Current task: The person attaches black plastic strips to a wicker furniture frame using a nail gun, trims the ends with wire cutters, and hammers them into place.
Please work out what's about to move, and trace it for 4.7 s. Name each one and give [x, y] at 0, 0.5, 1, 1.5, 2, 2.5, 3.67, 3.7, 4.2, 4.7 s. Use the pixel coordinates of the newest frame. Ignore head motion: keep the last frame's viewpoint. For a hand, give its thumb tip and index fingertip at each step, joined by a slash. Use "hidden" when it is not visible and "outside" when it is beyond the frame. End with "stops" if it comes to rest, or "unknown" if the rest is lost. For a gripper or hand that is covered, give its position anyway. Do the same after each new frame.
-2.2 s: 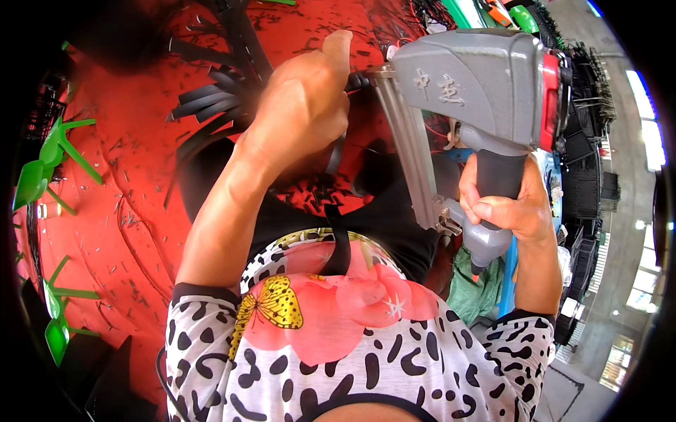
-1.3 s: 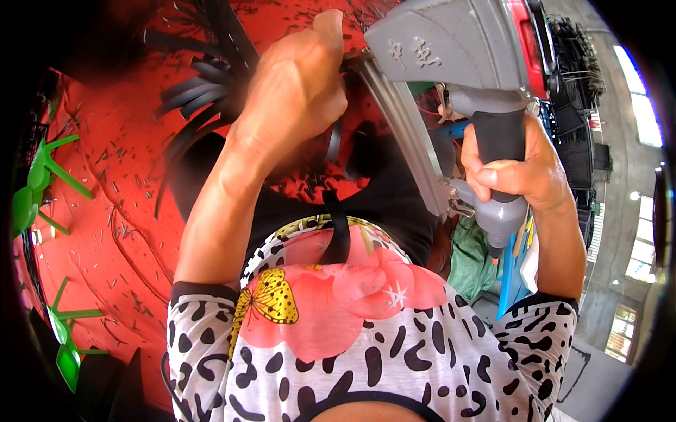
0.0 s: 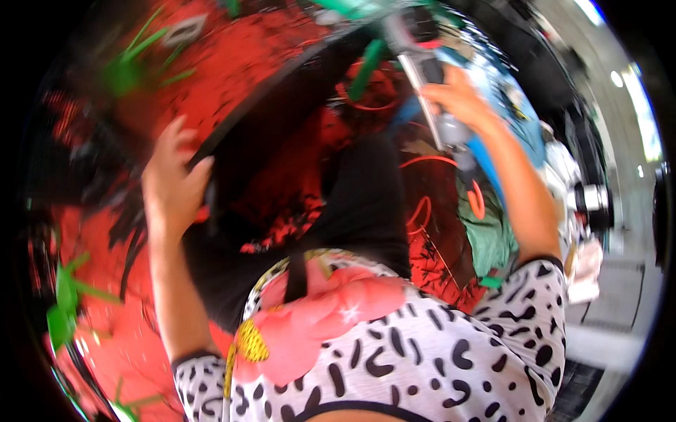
grey pneumatic nail gun: [431, 79] [449, 85] stops
yellow-handled wire cutters: hidden [521, 167] [521, 163] [237, 102] [225, 115] [507, 139] [519, 174] stops
black wicker furniture frame: [269, 121] [280, 88] [256, 95] [214, 141] [212, 147] [214, 133] [211, 156] [211, 156] [216, 163] [214, 154]
left hand: [195, 159]/[179, 117] [142, 162]/[136, 139] [127, 153]/[122, 129] [169, 162]/[163, 117] [173, 163]/[170, 112] [152, 134]/[152, 106] [212, 161]/[205, 155] [213, 162]/[206, 156] [221, 170]/[209, 171] [214, 170]/[207, 151]
right hand: [415, 87]/[425, 82] [460, 79]/[476, 76] [516, 167]/[526, 165] [288, 100]/[267, 65] [280, 98]/[254, 72] [495, 110]/[507, 100] [201, 136]/[204, 137] [200, 134]/[203, 138] [197, 142]/[216, 156] [168, 124]/[184, 116]

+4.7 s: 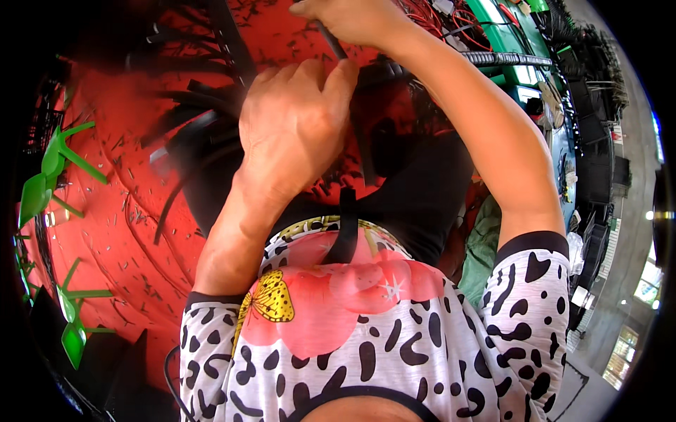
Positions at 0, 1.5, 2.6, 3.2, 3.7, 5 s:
grey pneumatic nail gun: [537, 112] [537, 112] [537, 112] [537, 112] [543, 128] [455, 139]
black wicker furniture frame: [375, 79] [370, 71] [376, 70] [415, 69] [414, 71] [358, 81]
left hand: [334, 91]/[344, 67] [309, 87]/[333, 65] [328, 79]/[329, 61] [282, 70]/[287, 52] [297, 85]/[297, 65] [332, 82]/[333, 70]
right hand: [294, 10]/[315, 14] [344, 95]/[344, 77] [305, 49]/[308, 46] [515, 95]/[535, 90] [518, 127]/[525, 132] [468, 210]/[472, 200]

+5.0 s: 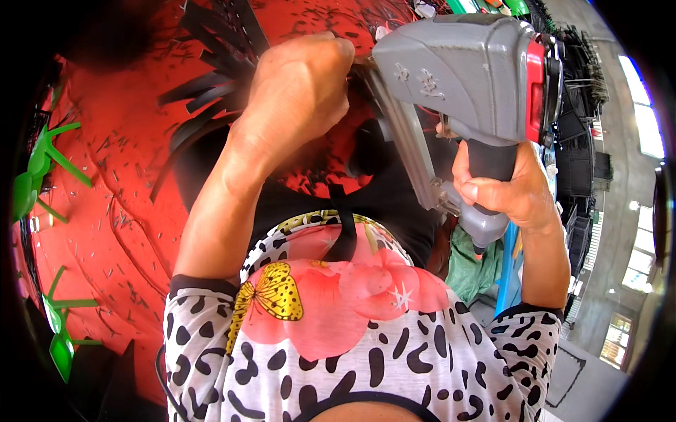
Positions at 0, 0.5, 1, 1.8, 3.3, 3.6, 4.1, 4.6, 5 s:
grey pneumatic nail gun: [465, 111] [465, 112] [471, 121] [530, 150] hidden [527, 149] stops
yellow-handled wire cutters: [526, 237] [526, 237] [526, 237] [526, 237] [408, 41] [437, 49] [541, 235] [537, 250] [537, 250]
black wicker furniture frame: [359, 72] [365, 70] [358, 71] [414, 64] [355, 64] [355, 64] [355, 64] [390, 55] [352, 66]
left hand: [333, 72]/[335, 61] [338, 70]/[341, 64] [335, 69]/[338, 59] [278, 65]/[281, 12] [327, 26]/[329, 23] [342, 53]/[347, 16] [335, 92]/[358, 26] [323, 38]/[327, 33] [324, 77]/[320, 67]
right hand: [467, 187]/[469, 179] [482, 186]/[482, 176] [478, 178]/[471, 173] [507, 147]/[519, 146] [408, 72]/[406, 33] [423, 72]/[427, 41] [548, 221]/[554, 236] [346, 101]/[342, 73] [376, 48]/[370, 72]

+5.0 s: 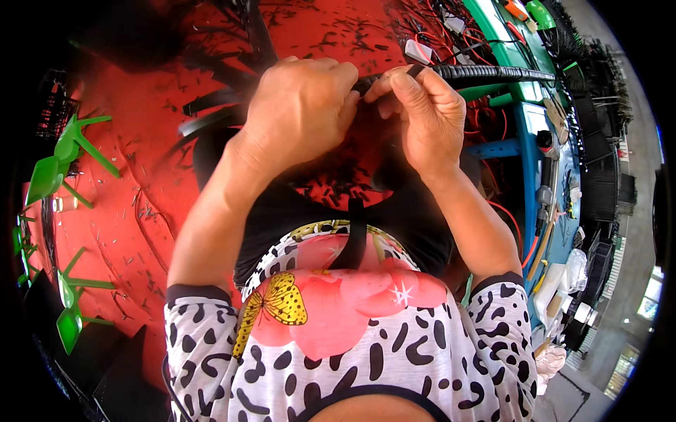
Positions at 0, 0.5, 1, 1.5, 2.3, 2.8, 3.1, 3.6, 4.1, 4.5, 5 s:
grey pneumatic nail gun: [546, 174] [546, 174] [546, 174] [546, 174] [546, 174] [546, 174] [546, 174] [546, 174] [546, 174] [546, 174] [552, 161]
black wicker furniture frame: [370, 87] [380, 91] [386, 85] [393, 82] [394, 74] [378, 69] [360, 77] [384, 77] [391, 90] [421, 74] [432, 69]
left hand: [344, 95]/[341, 86] [359, 96]/[348, 92] [352, 92]/[357, 74] [335, 89]/[357, 66] [329, 89]/[358, 61] [326, 85]/[343, 63] [334, 85]/[336, 68] [345, 88]/[348, 67] [335, 85]/[340, 69] [330, 86]/[332, 69] [342, 85]/[347, 66]
right hand: [391, 70]/[387, 92] [399, 52]/[405, 87] [307, 24]/[325, 30] [352, 62]/[332, 64] [356, 70]/[335, 78] [358, 82]/[358, 74] [360, 74]/[359, 62] [343, 72]/[339, 69] [413, 62]/[417, 50] [488, 45]/[477, 53] [539, 131]/[556, 140]

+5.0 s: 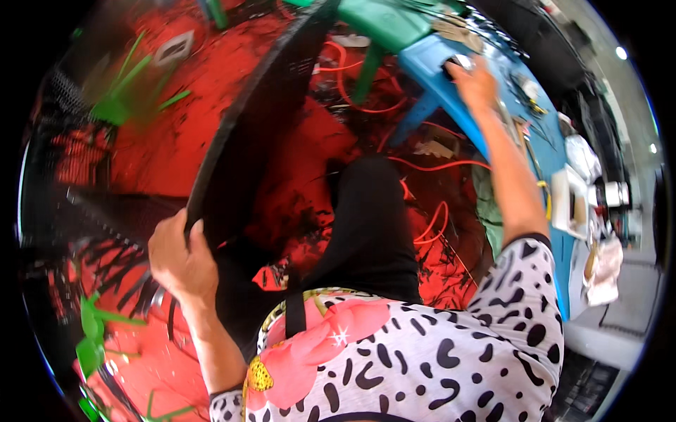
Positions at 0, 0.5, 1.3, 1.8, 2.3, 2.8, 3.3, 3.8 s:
grey pneumatic nail gun: [477, 84] [483, 92] [229, 262] [206, 282] [180, 321] [460, 115] [482, 88] [473, 84]
wooden-handled hammer: [525, 148] [525, 148] [525, 148] [525, 148] [525, 148] [525, 148] [525, 148] [540, 139]
black wicker furniture frame: [248, 137] [219, 180] [216, 197] [209, 205] [199, 211] [232, 170] [257, 112] [240, 136]
left hand: [196, 220]/[185, 206] [208, 222]/[177, 188] [212, 220]/[176, 178] [205, 226]/[170, 185] [200, 220]/[161, 182] [183, 211]/[164, 172] [145, 206]/[134, 180] [136, 191]/[133, 170]
right hand: [445, 62]/[472, 54] [476, 94]/[486, 88] [346, 279]/[349, 259] [334, 285]/[344, 267] [312, 280]/[310, 259] [462, 93]/[460, 69] [460, 75]/[481, 61] [532, 137]/[534, 128]

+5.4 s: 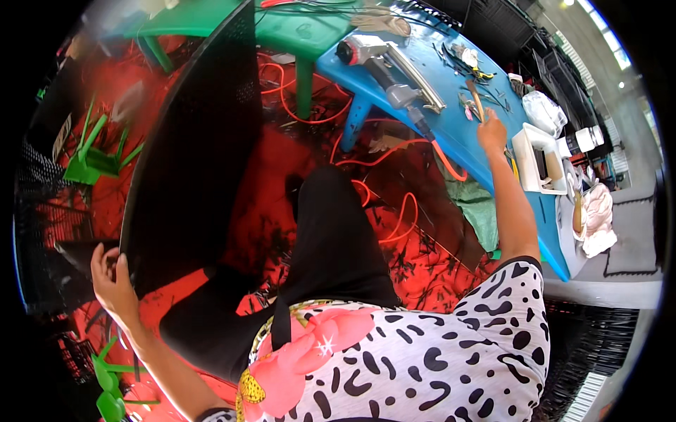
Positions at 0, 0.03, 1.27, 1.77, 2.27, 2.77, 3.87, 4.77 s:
yellow-handled wire cutters: [512, 164] [512, 164] [510, 112] [87, 307] [85, 307] [473, 86] [428, 259] hidden
wooden-handled hammer: [478, 105] [479, 108] [470, 131] [470, 131] [470, 131] [470, 131] [470, 131] hidden
black wicker furniture frame: [195, 158] [193, 157] [154, 214] [139, 247] [139, 247] [141, 222] [154, 254] [162, 255]
left hand: [117, 254]/[101, 240] [116, 254]/[100, 240] [114, 267]/[91, 239] [121, 272]/[92, 243] [121, 269]/[90, 241] [105, 263]/[76, 242] [137, 259]/[129, 253] [166, 260]/[153, 268]
right hand: [482, 118]/[484, 108] [482, 120]/[484, 109] [502, 101]/[498, 99] [163, 195]/[127, 188] [148, 187]/[121, 201] [455, 85]/[468, 72] [136, 246]/[133, 235] [116, 270]/[117, 263]

